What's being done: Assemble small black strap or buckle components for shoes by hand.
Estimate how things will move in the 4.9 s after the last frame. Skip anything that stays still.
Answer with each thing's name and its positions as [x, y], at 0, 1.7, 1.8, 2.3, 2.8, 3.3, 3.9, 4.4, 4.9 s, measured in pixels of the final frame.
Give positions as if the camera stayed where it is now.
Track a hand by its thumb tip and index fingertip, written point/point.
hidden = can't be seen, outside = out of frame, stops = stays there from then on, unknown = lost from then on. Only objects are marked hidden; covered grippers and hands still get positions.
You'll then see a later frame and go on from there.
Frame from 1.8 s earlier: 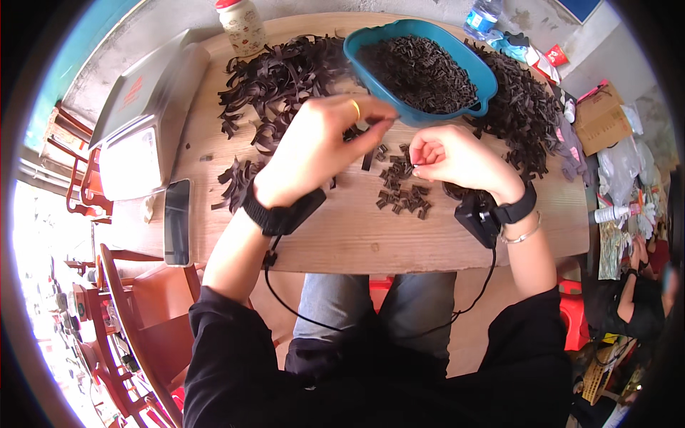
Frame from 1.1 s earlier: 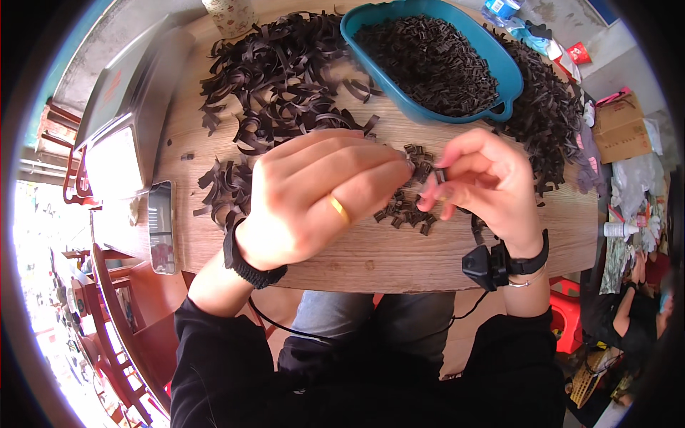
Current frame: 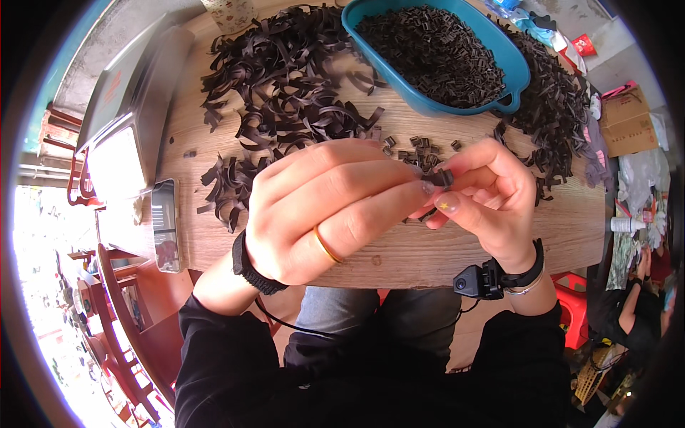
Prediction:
small black buckle: [444, 179] [426, 189] [424, 195] [447, 205] [440, 199] [428, 185] [416, 171] hidden hidden
dark fabric strap: [431, 180] [420, 190] [410, 187] [433, 200] [438, 199] [437, 186] [436, 173] [429, 178] [421, 184]
left hand: [393, 215]/[420, 178] [396, 199]/[402, 185] [390, 194]/[392, 183] [398, 222]/[419, 206] [394, 236]/[418, 203] [411, 219]/[425, 195] [397, 187]/[407, 155] [407, 194]/[419, 170] [413, 197]/[420, 168]
right hand: [446, 206]/[444, 173] [419, 212]/[433, 178] [416, 215]/[430, 180] [427, 225]/[450, 184] [439, 221]/[443, 186] [444, 199]/[431, 184] [453, 181]/[447, 171] [432, 184]/[402, 170] [435, 178]/[419, 173]

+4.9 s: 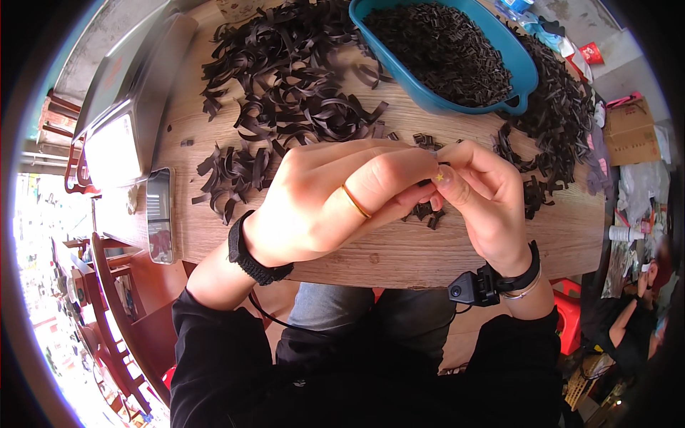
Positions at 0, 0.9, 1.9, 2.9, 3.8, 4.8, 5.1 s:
dark fabric strap: [426, 182] [466, 140] hidden hidden hidden hidden hidden
dark fabric strap: hidden hidden [379, 153] [386, 146] [440, 180] [444, 152] [438, 160]
small black buckle: hidden hidden [461, 141] [448, 146] [448, 180] [430, 160] [433, 169]
left hand: [417, 195]/[427, 165] [380, 150]/[393, 128] [366, 163]/[366, 150] [369, 149]/[379, 138] [398, 184]/[422, 170] [377, 199]/[407, 164] [408, 180]/[420, 160]
right hand: [441, 177]/[425, 171] [478, 141]/[480, 147] [460, 146]/[466, 139] [446, 162]/[454, 144] [446, 197]/[442, 164] [443, 186]/[435, 146] [436, 188]/[443, 147]

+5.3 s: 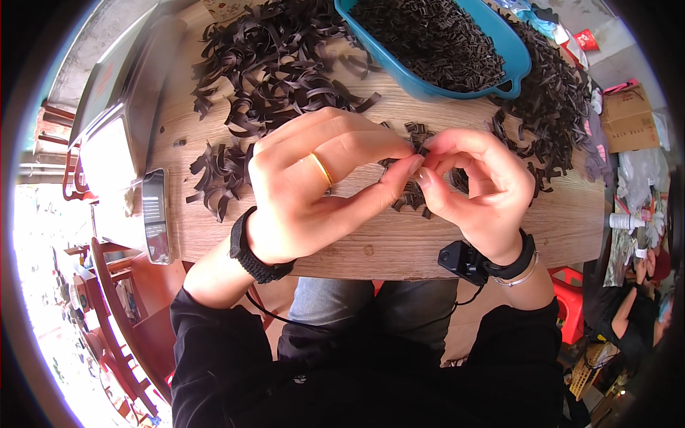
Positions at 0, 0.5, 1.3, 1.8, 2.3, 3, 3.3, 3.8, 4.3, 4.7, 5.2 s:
dark fabric strap: [421, 152] [419, 158] [425, 153] [424, 151] [424, 149] [405, 168] [413, 146] [507, 123] hidden hidden hidden
small black buckle: [423, 154] [421, 162] [430, 155] [417, 153] [404, 150] [412, 144] [415, 142] hidden hidden hidden hidden
left hand: [393, 164]/[398, 147] [391, 164]/[395, 146] [382, 171]/[407, 158] [399, 177]/[417, 159] [390, 160]/[403, 129] [394, 171]/[411, 138] [387, 159]/[395, 125] [358, 152]/[359, 138] [357, 143]/[352, 141] [359, 143]/[354, 140] [385, 140]/[386, 123]
right hand: [416, 177]/[427, 141] [408, 184]/[420, 151] [423, 179]/[434, 139] [436, 168]/[417, 154] [441, 152]/[434, 144] [420, 156]/[393, 145] [434, 143]/[417, 138] [519, 119]/[527, 122] [414, 160]/[402, 145] [414, 155]/[414, 143] [426, 132]/[423, 116]

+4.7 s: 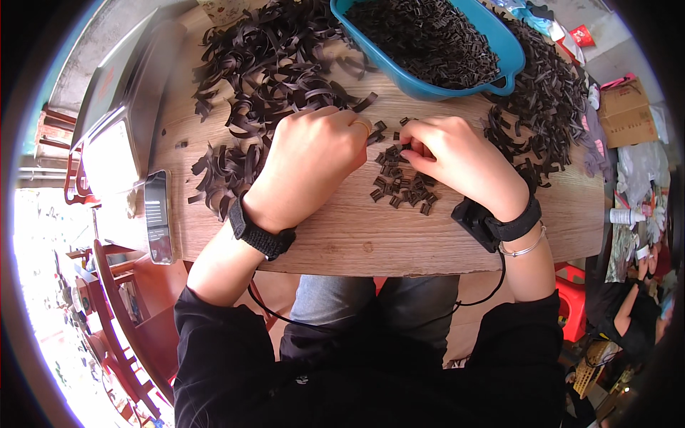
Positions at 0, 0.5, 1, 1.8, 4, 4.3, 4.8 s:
dark fabric strap: [365, 140] [358, 146] [404, 135] hidden [416, 138] [425, 131] [429, 126]
small black buckle: hidden [415, 119] [410, 133] hidden [417, 138] [418, 134] [420, 126]
left hand: [357, 142]/[352, 139] [382, 137]/[382, 121] [383, 142]/[390, 123] [370, 141]/[393, 134] [371, 149]/[397, 124] [377, 142]/[413, 118] [365, 134]/[392, 119]
right hand: [411, 153]/[411, 141] [421, 128]/[418, 113] [417, 148]/[409, 130] [416, 157]/[403, 140] [417, 164]/[405, 135] [423, 154]/[410, 126] [429, 152]/[418, 124]

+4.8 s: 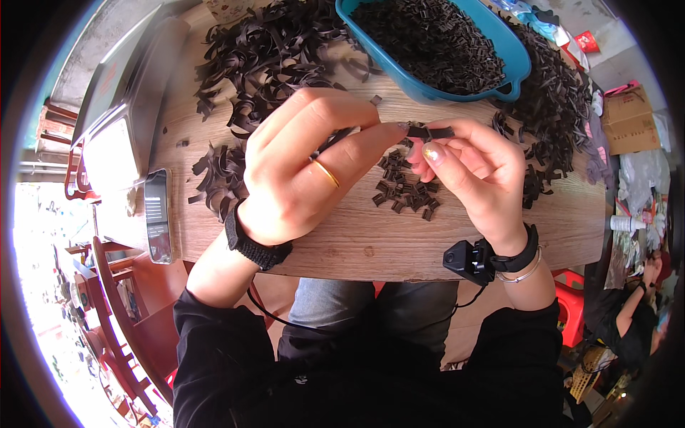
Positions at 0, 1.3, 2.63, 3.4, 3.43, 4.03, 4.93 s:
dark fabric strap: [431, 133] [412, 163] [418, 153] [412, 149] [412, 149] [420, 172] [420, 144]
small black buckle: [422, 133] [425, 163] [423, 155] [416, 150] [416, 150] [407, 146] [396, 142]
left hand: [366, 139]/[394, 125] [389, 177]/[391, 167] [372, 178]/[399, 146] [374, 165]/[393, 152] [372, 170]/[393, 151] [404, 181]/[411, 155] [380, 151]/[390, 127]
right hand: [430, 159]/[421, 130] [414, 175]/[425, 147] [428, 163]/[418, 142] [423, 164]/[421, 143] [423, 163]/[420, 143] [430, 171]/[412, 157] [444, 153]/[436, 143]

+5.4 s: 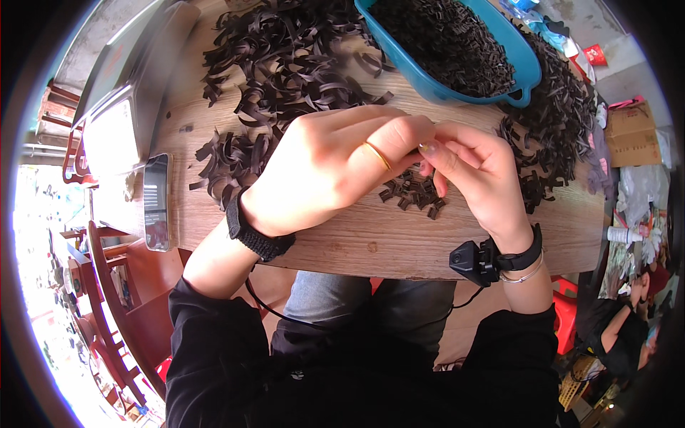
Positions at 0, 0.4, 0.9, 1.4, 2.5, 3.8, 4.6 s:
dark fabric strap: [431, 140] [428, 138] [426, 167] [524, 115] hidden hidden hidden
dark fabric strap: hidden [368, 146] [368, 146] [368, 146] [399, 144] [443, 136] [440, 137]
small black buckle: hidden hidden hidden hidden [407, 141] [452, 139] [441, 138]
left hand: [401, 159]/[417, 128] [408, 155]/[407, 125] [404, 162]/[418, 155] [335, 180]/[326, 159] [389, 138]/[395, 121] [409, 143]/[427, 132] [399, 151]/[429, 137]
right hand: [427, 152]/[409, 141] [443, 144]/[432, 129] [432, 170]/[426, 166] [526, 121]/[532, 112] [414, 152]/[403, 117] [453, 159]/[453, 129] [438, 160]/[443, 133]

